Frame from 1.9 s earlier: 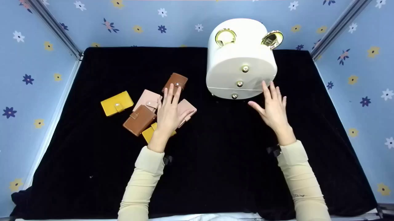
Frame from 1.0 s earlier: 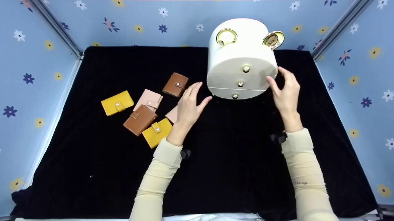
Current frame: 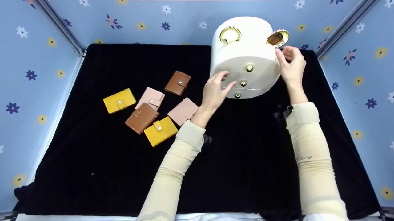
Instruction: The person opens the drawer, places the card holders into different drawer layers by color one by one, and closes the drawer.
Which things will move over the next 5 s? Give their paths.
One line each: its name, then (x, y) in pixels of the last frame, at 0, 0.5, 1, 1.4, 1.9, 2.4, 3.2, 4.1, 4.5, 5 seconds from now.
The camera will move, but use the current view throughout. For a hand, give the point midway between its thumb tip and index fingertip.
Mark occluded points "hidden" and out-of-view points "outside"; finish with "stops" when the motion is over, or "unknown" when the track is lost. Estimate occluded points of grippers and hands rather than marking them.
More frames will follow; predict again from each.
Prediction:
white arched drawer with gold knob: (249, 65) (249, 65) (249, 65) (249, 65) (249, 65) (248, 70) (249, 80) (249, 84) stops
left hand: (228, 75) (241, 71) (247, 69) (248, 66) (247, 67) (247, 75) (249, 88) (247, 95) (235, 103) (213, 109)
right hand: (275, 46) (272, 43) stops

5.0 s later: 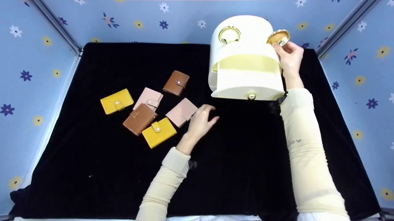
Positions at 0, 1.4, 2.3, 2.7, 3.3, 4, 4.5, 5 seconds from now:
pink card holder: (181, 112) (185, 110) (185, 109) (188, 106) (192, 95) (208, 74) (228, 63) (242, 60)
left hand: (212, 110) (184, 107) (183, 106) (185, 102) (189, 92) (207, 72) (225, 62) (239, 58)

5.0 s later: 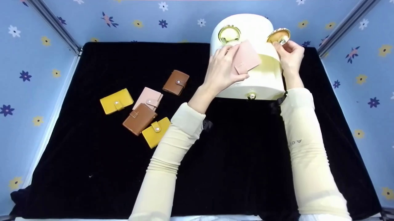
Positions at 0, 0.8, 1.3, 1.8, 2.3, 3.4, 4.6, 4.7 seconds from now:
pink card holder: (241, 59) (256, 61) (248, 76) stops
left hand: (239, 57) (253, 61) (246, 60) (221, 61) (190, 68) (153, 88) (146, 97) (146, 97)

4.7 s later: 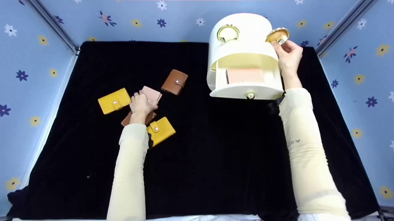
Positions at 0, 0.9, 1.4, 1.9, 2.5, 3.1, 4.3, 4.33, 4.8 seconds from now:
pink card holder: (150, 97) (157, 85) (171, 82) (187, 82) (211, 76) (238, 65) (262, 71) (265, 71) (265, 71)
left hand: (144, 96) (151, 84) (164, 81) (180, 81) (200, 75) (227, 64) (256, 59) (256, 59) (259, 66)

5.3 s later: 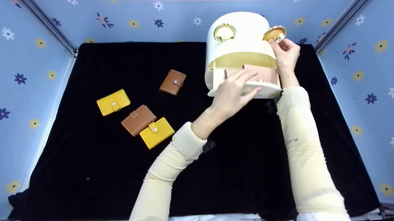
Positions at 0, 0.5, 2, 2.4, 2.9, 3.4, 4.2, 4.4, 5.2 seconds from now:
white arched drawer with gold knob: (249, 85) (249, 85) (245, 80) (244, 73) (244, 66) (244, 62) stops
left hand: (255, 78) (248, 91) (245, 93) (244, 84) (243, 75) (243, 69) (243, 74) (240, 78) (237, 82)

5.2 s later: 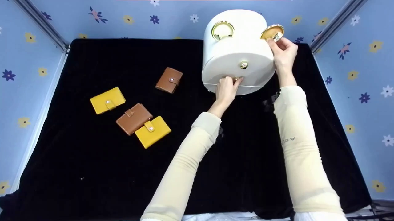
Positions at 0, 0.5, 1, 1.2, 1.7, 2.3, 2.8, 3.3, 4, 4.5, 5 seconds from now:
white rectangular drawer with gold knob: (239, 80) (239, 83) (239, 87) (239, 91) (239, 95) stops
left hand: (234, 80) (235, 86) (236, 95) (237, 99) (237, 105) (237, 108) (230, 111) (213, 115) (191, 120) (176, 122) (163, 123)

